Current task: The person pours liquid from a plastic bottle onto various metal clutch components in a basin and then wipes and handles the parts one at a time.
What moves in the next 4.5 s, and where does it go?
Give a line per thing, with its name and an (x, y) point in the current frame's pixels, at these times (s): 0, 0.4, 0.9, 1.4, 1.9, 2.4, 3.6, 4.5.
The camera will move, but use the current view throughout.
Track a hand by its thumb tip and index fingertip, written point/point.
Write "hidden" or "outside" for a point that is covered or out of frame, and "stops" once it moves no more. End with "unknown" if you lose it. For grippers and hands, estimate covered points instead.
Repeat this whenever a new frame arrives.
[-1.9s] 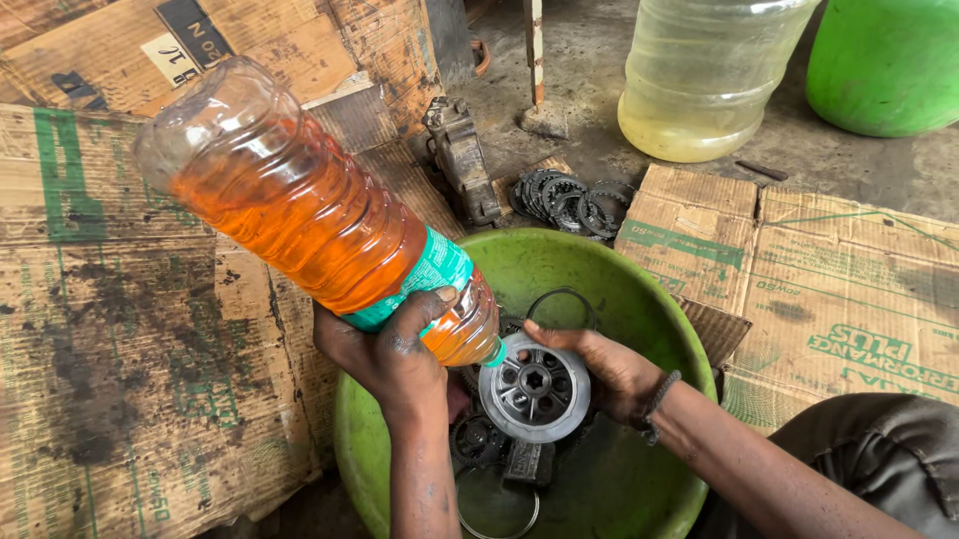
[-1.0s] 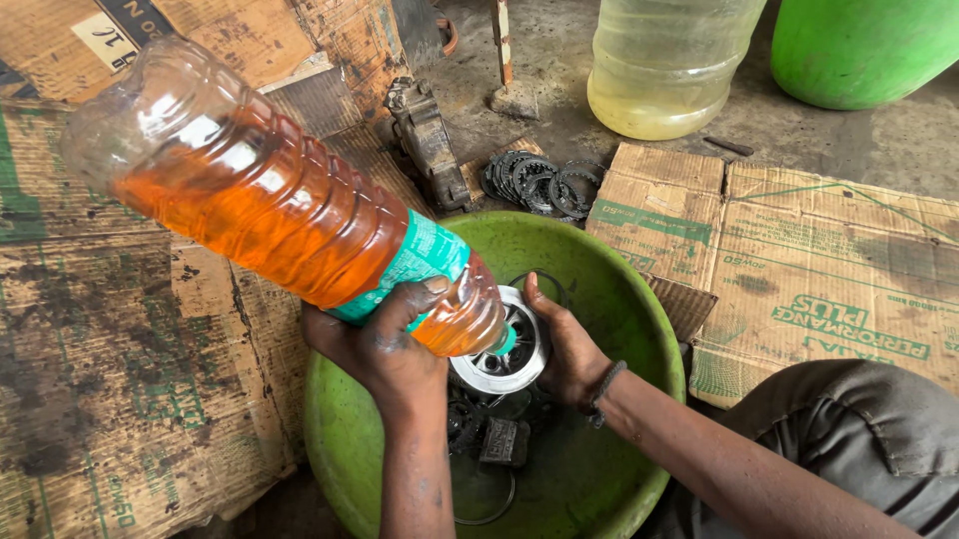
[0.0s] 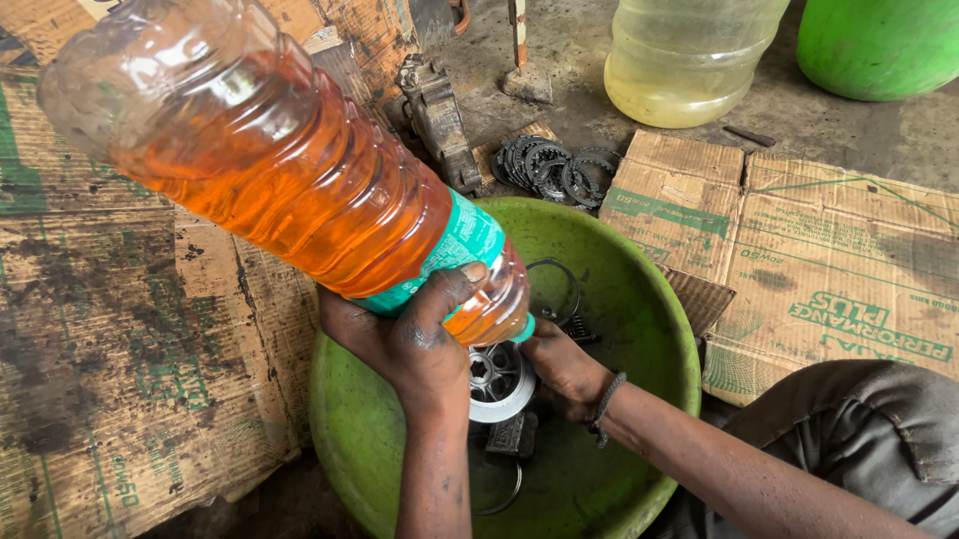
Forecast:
plastic bottle of orange liquid: (292, 180) (271, 171) (332, 171) (324, 168) (323, 170) (315, 166) (296, 173) (278, 170)
silver splined clutch hub: (494, 377) (492, 373) (497, 381) (494, 383) (513, 324) (518, 317) (496, 381) (502, 372)
left hand: (456, 273)/(395, 228) (433, 269)/(373, 225) (459, 272)/(402, 222) (455, 269)/(390, 218) (454, 277)/(402, 227) (457, 280)/(410, 226) (456, 273)/(401, 228) (430, 272)/(364, 219)
right hand: (497, 334)/(479, 327) (499, 357)/(483, 350) (497, 364)/(486, 333) (498, 374)/(503, 330) (505, 347)/(502, 304) (507, 340)/(502, 300) (498, 333)/(482, 343) (500, 352)/(494, 346)

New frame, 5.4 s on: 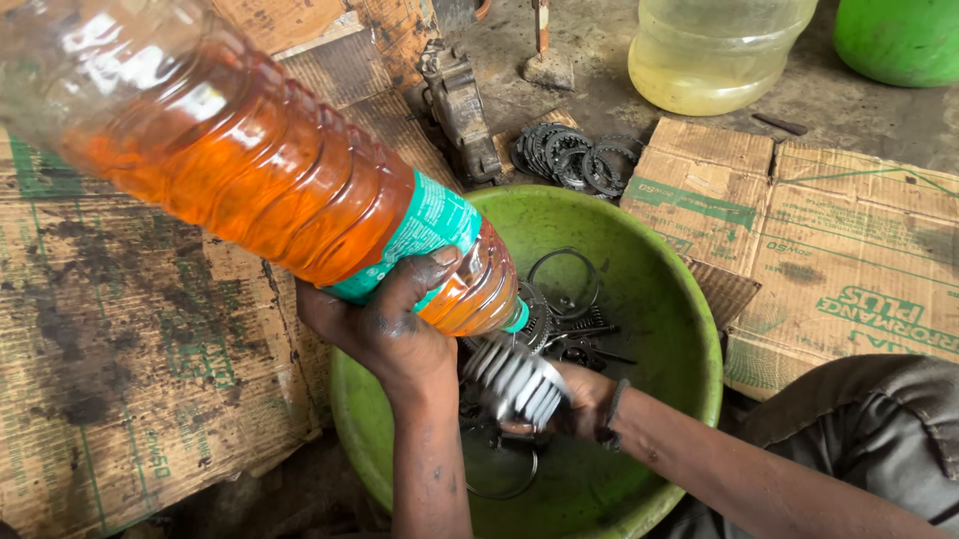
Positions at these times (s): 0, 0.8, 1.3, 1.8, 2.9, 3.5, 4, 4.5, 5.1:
plastic bottle of orange liquid: (262, 168) (282, 174) (283, 171) (319, 167) (333, 176) (248, 170) (230, 188) (256, 174) (354, 168)
silver splined clutch hub: (517, 383) (529, 364) (523, 379) (534, 357) (555, 336) (510, 382) (529, 373) (533, 356) (529, 371)
left hand: (430, 254)/(357, 204) (441, 273)/(379, 214) (447, 282)/(389, 221) (472, 279)/(409, 213) (502, 277)/(433, 221) (431, 271)/(376, 224) (394, 275)/(323, 233) (420, 274)/(365, 221) (499, 273)/(447, 216)
right hand: (513, 375)/(488, 387) (521, 357)/(505, 350) (529, 332)/(494, 348) (555, 311)/(495, 331) (578, 278)/(514, 283) (525, 328)/(501, 340) (528, 307)/(512, 321) (538, 295)/(524, 309) (547, 299)/(518, 308)

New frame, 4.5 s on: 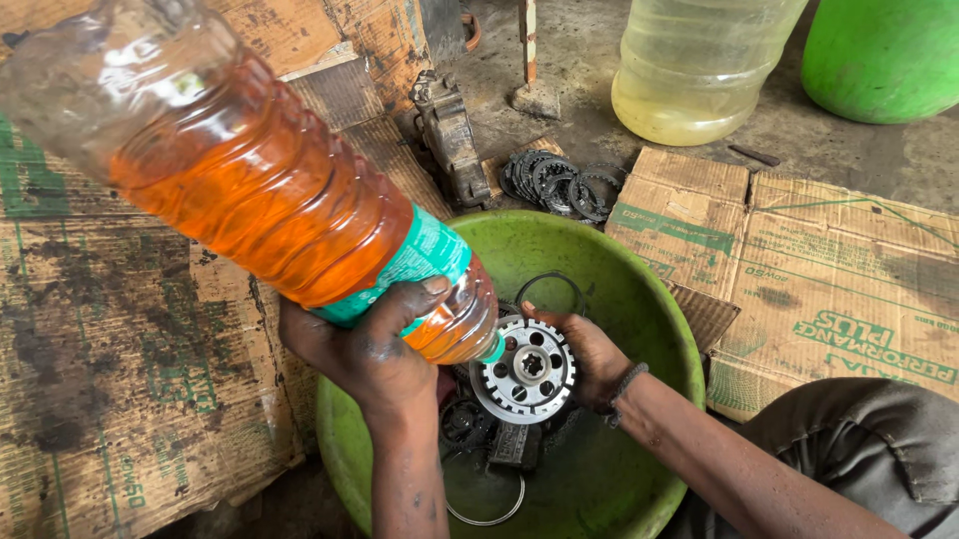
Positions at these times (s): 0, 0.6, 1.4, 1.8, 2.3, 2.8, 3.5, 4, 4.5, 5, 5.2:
plastic bottle of orange liquid: (262, 187) (391, 181) (229, 241) (263, 310) (334, 294) (337, 301) (350, 298) (405, 296) (499, 285) (508, 309) (515, 301)
silver splined clutch hub: (524, 368) (521, 384) (513, 355) (577, 289) (920, 262) outside stops
slotted clutch basket with gear ring: hidden hidden hidden (485, 342) (485, 342) (485, 342) (483, 373) (535, 323) (602, 360) (607, 389) (597, 376)
left hand: (419, 286)/(366, 234) (497, 285)/(446, 230) (388, 286)/(310, 250) (291, 282)/(298, 267) (267, 278)/(291, 250) (294, 292)/(344, 255) (346, 279)/(355, 249) (401, 289)/(427, 259) (505, 230)/(531, 213) (502, 238)/(552, 233) (507, 250)/(511, 260)
right hand: (529, 308)/(516, 322) (538, 312)/(509, 321) (536, 331)/(508, 328) (585, 224)/(593, 234) outside (946, 172)/outside (529, 416)/(451, 328) (561, 386)/(552, 262) (614, 341)/(590, 332) (619, 359)/(604, 371) (617, 349)/(603, 363)

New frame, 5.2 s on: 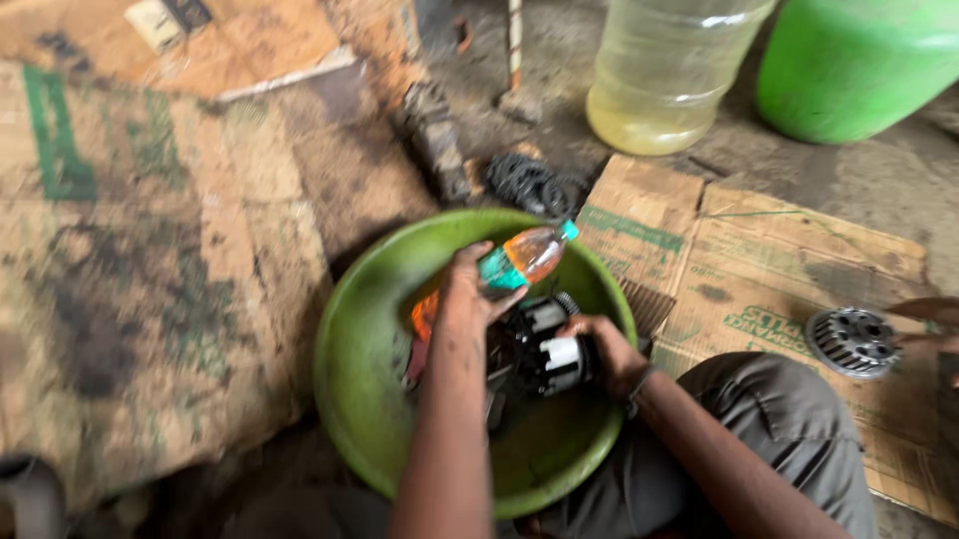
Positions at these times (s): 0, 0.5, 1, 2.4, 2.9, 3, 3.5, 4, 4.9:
plastic bottle of orange liquid: (482, 281) (505, 293) (505, 293) (505, 293) (499, 291) (499, 293) (489, 282) (422, 292) (427, 285)
slotted clutch basket with gear ring: (548, 346) (546, 344) (554, 325) (572, 331) (569, 329) (571, 332) (576, 332) (573, 335) (596, 320)
small dark scrubbing block: hidden hidden (531, 387) (522, 368) hidden hidden hidden hidden hidden
left hand: (483, 244)/(487, 253) (473, 422)/(483, 397) (533, 403)/(528, 373) (522, 365)/(511, 356) (493, 284)/(500, 251) (510, 282)/(500, 268) (494, 296)/(482, 276) (426, 286)/(417, 287) (547, 376)/(547, 352)
right hand: (569, 328)/(558, 340) (559, 317)/(550, 330) (569, 304)/(552, 309) (598, 314)/(586, 316) (592, 313)/(575, 318) (593, 314)/(576, 317) (595, 312)/(581, 314) (595, 318)/(579, 317) (618, 312)/(596, 298)

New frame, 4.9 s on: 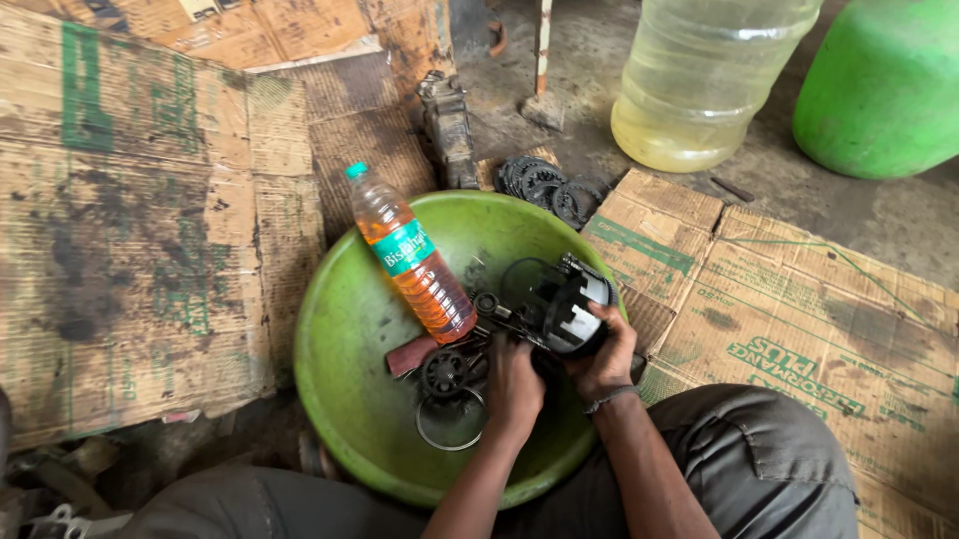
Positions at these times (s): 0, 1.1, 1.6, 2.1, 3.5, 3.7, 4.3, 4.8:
slotted clutch basket with gear ring: (571, 308) (545, 297) (555, 289) (554, 289) (551, 284) (556, 281) (545, 288) (557, 285)
small dark scrubbing block: hidden (506, 357) (544, 294) (552, 311) (539, 300) (532, 284) (503, 322) (523, 287)
left hand: (527, 370)/(529, 346) (517, 386)/(517, 380) (558, 307)/(558, 295) (559, 338)/(558, 313) (544, 311)/(541, 288) (542, 317)/(543, 297) (528, 333)/(525, 307) (542, 319)/(539, 293)
right hand: (598, 306)/(580, 292) (575, 277)/(556, 274) (572, 268)/(559, 281) (570, 275)/(560, 277) (564, 268)/(549, 274) (584, 270)/(554, 264) (588, 264)/(547, 265) (581, 265)/(544, 265)

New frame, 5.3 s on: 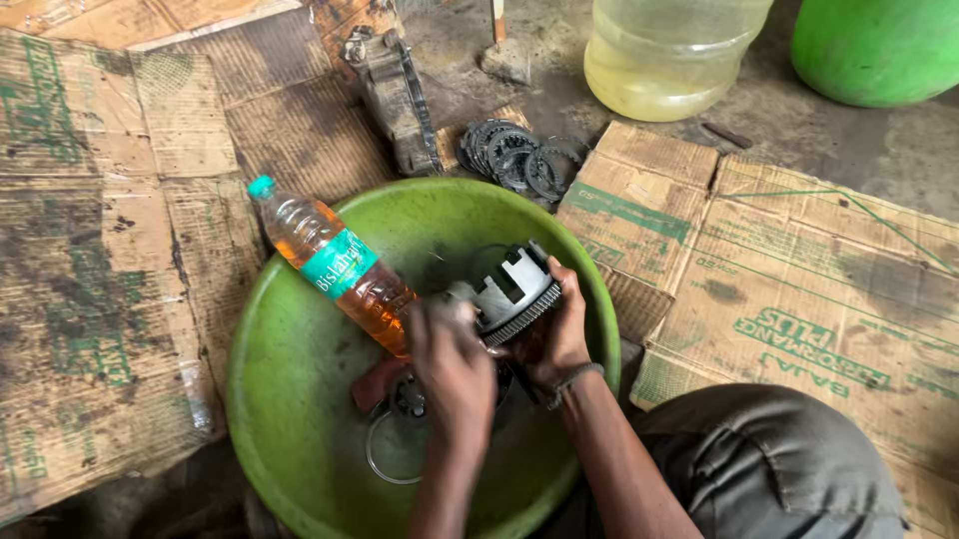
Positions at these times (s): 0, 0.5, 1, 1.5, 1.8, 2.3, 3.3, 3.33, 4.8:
small dark scrubbing block: (454, 311) (462, 372) (462, 384) (483, 303) (477, 293) (437, 319) (446, 294) (450, 299) (470, 284)
left hand: (460, 323)/(458, 298) (468, 393)/(472, 372) (469, 387)/(471, 366) (501, 320)/(512, 308) (495, 306)/(500, 288) (452, 322)/(456, 307) (461, 302)/(454, 287) (465, 305)/(460, 290) (492, 262)/(483, 257)
right hand: (560, 274)/(516, 284) (566, 264)/(508, 269) (567, 271)/(517, 275) (561, 266)/(510, 271) (565, 255)/(508, 262) (562, 265)/(506, 263) (558, 276)/(511, 282) (558, 275)/(509, 282) (570, 253)/(520, 251)

